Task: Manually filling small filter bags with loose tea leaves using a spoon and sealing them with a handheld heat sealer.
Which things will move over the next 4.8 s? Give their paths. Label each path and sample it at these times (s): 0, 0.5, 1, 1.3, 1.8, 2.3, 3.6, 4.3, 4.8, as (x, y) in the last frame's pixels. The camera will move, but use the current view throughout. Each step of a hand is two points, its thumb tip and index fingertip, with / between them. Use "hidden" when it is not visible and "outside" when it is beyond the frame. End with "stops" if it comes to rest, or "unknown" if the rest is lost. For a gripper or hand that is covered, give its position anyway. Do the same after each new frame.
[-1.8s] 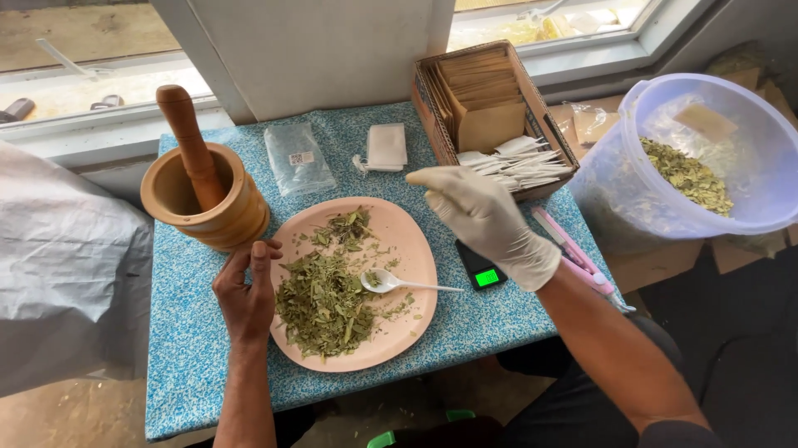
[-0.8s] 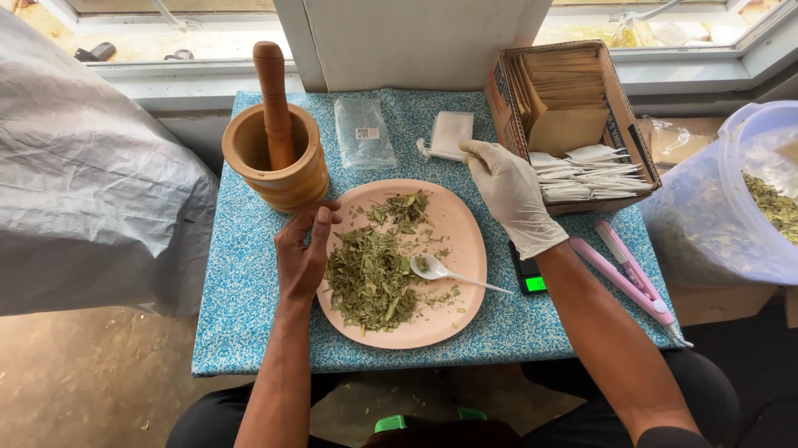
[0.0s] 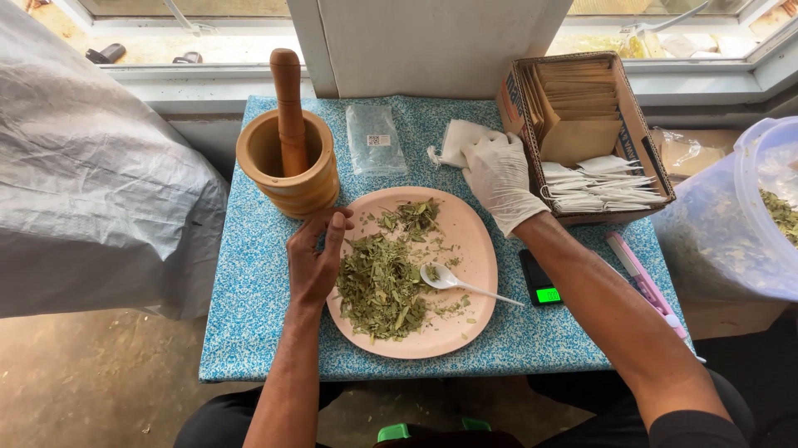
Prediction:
white drawstring filter bag: (466, 139) (466, 142) (465, 138) (467, 136) (470, 77) (438, 190) (441, 273) (451, 281) (463, 277)
left hand: (332, 212)/(352, 225) (333, 212)/(350, 226) (335, 211)/(350, 223) (338, 213)/(350, 222) (336, 214)/(347, 219) (400, 242)/(401, 241) (426, 257)/(438, 267) (441, 264)/(457, 253) (467, 310)/(464, 247)
right hand: (464, 170)/(468, 157) (467, 159)/(473, 166) (472, 113)/(476, 124) (471, 112)/(470, 116) (475, 87)/(465, 84) (460, 177)/(435, 133) (463, 291)/(458, 251) (465, 271)/(456, 264) (470, 265)/(461, 271)

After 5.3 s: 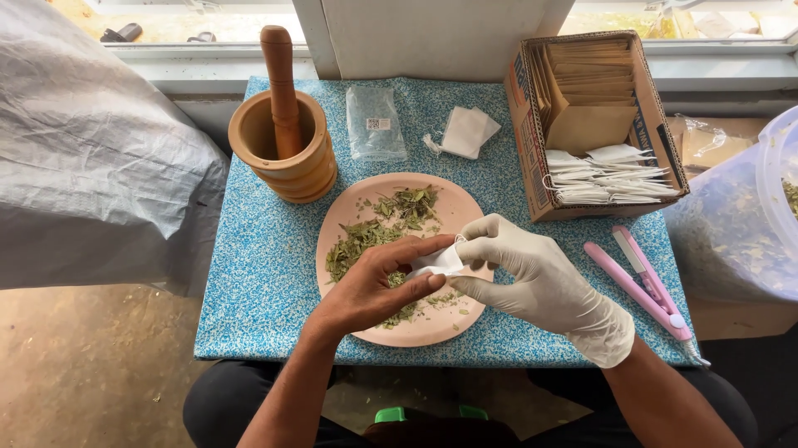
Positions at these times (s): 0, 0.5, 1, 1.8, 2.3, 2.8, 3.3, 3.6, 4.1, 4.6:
white drawstring filter bag: (441, 261) (441, 272) (448, 276) (417, 267) (337, 232) (338, 234) (332, 231) (337, 231) (336, 231) (362, 243)
white plastic spoon: hidden hidden hidden hidden (451, 270) (447, 258) (430, 210) (412, 215) (426, 224) (447, 231)
left hand: (443, 280)/(452, 235) (455, 298)/(458, 248) (455, 305)/(459, 250) (423, 288)/(435, 249) (340, 247)/(344, 214) (347, 243)/(345, 211) (343, 242)/(330, 210) (347, 240)/(334, 210) (344, 241)/(329, 208) (370, 256)/(360, 216)
right hand: (454, 282)/(446, 265) (460, 272)/(451, 286) (449, 286)/(444, 286) (448, 293)/(430, 260) (463, 292)/(473, 270) (464, 260)/(457, 258) (442, 205)/(443, 204) (423, 207)/(423, 207) (433, 218)/(425, 217) (458, 227)/(448, 226)

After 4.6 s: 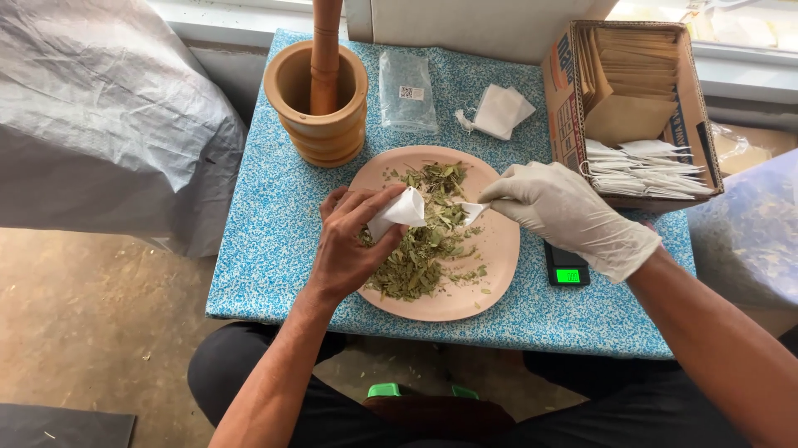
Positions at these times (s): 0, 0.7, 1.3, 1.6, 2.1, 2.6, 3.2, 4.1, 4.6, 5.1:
white drawstring filter bag: (399, 212) (421, 227) (413, 226) (408, 211) (389, 194) (379, 192) (400, 206) (422, 223) (431, 231) (430, 222)
white plastic spoon: (476, 209) (473, 209) (449, 202) (435, 198) (484, 194) (451, 236) (475, 224) (484, 204) (467, 209) (442, 206)
left hand: (404, 226)/(400, 183) (426, 241)/(425, 193) (429, 244)/(420, 194) (415, 231)/(400, 191) (390, 210)/(378, 171) (387, 208)/(372, 163) (403, 224)/(396, 181) (420, 240)/(423, 196) (431, 259)/(432, 197) (423, 243)/(424, 187)
right hand: (493, 205)/(482, 203) (495, 199)/(481, 200) (444, 198)/(453, 209) (469, 168)/(477, 184) (500, 194)/(496, 179) (463, 231)/(467, 230) (496, 221)/(490, 218) (506, 204)/(491, 197) (500, 189)/(489, 199) (479, 186)/(467, 203)

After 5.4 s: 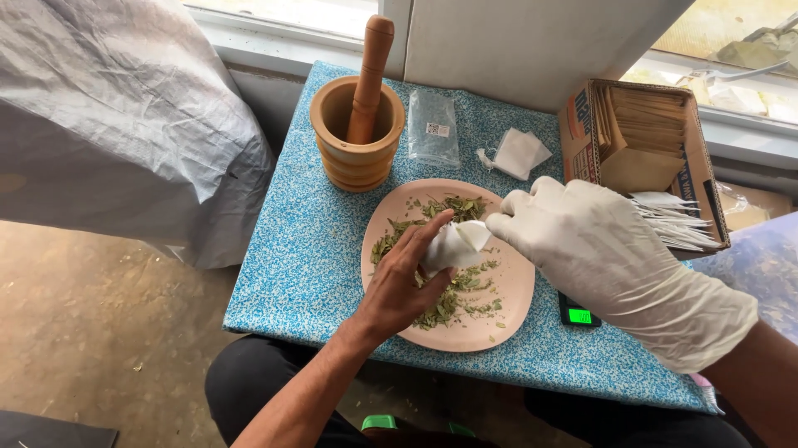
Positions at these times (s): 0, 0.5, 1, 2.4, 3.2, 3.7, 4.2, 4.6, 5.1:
white drawstring filter bag: (449, 249) (438, 240) (426, 231) (473, 243) (478, 248) (488, 253) (479, 247) (485, 250) (494, 259)
white plastic spoon: (478, 233) (501, 222) (474, 274) (522, 281) stops
left hand: (451, 274)/(448, 211) (438, 262)/(436, 208) (445, 254)/(415, 210) (450, 243)/(453, 235) (458, 250)/(458, 238) (470, 264)/(479, 241) (454, 260)/(463, 237) (469, 262)/(467, 210) (467, 270)/(475, 246)
right hand: (526, 214)/(519, 231) (539, 235)/(523, 212) (492, 291)/(488, 275) (488, 245)/(487, 242) (483, 251)/(483, 245) (492, 260)/(491, 252) (497, 254)/(498, 248) (504, 258)/(506, 242) (502, 268)/(502, 256)

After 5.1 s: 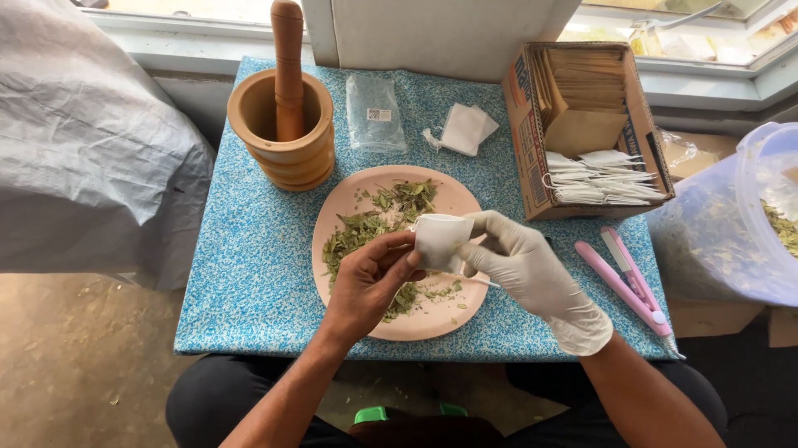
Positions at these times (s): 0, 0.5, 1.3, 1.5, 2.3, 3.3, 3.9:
white drawstring filter bag: (441, 243) (538, 231) (531, 255) (531, 255) (531, 255) (520, 255) (522, 240)
left hand: (414, 258)/(421, 232) (361, 241)/(349, 185) (324, 226)/(311, 181) (321, 207)/(316, 179) (330, 195)/(334, 187) (315, 195)/(324, 192) (325, 198)/(342, 193)
right hand: (450, 250)/(450, 238) (551, 242)/(554, 233) (628, 231)/(624, 216) (743, 173)/(718, 167) (589, 229)/(585, 219) (515, 278)/(526, 255) (535, 246)/(537, 238)

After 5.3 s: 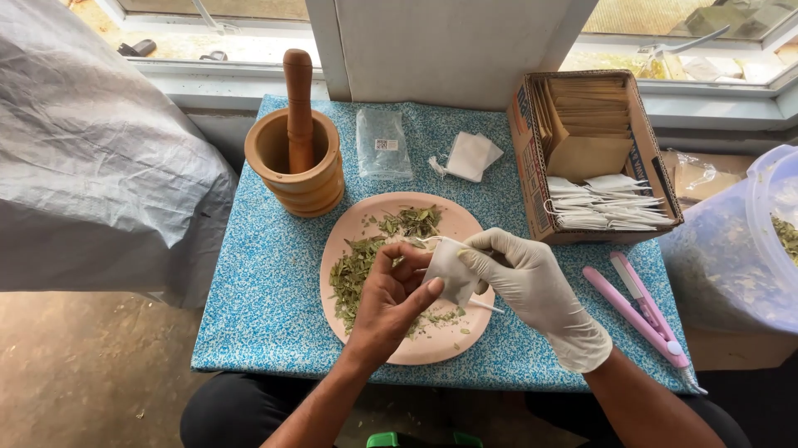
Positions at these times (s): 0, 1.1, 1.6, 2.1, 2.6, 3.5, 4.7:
white drawstring filter bag: (453, 271) (336, 237) (346, 245) (386, 247) (435, 240) (451, 253) (448, 254)
white plastic spoon: (481, 305) (430, 284) (448, 289) stops
pink handheld heat sealer: (641, 312) (641, 312) (622, 291) (636, 306) (572, 267) (481, 248) (478, 262)
left hand: (439, 285)/(424, 254) (340, 248)/(303, 195) (349, 252)/(314, 201) (390, 258)/(370, 203) (437, 250)/(418, 194) (456, 261)/(441, 213) (450, 274)/(442, 228)
right hand: (462, 255)/(457, 255) (448, 302)/(459, 289) (597, 292)/(616, 268) (624, 315)/(648, 306) (570, 290)/(561, 244) (486, 269)/(478, 241) (482, 284)/(477, 249)

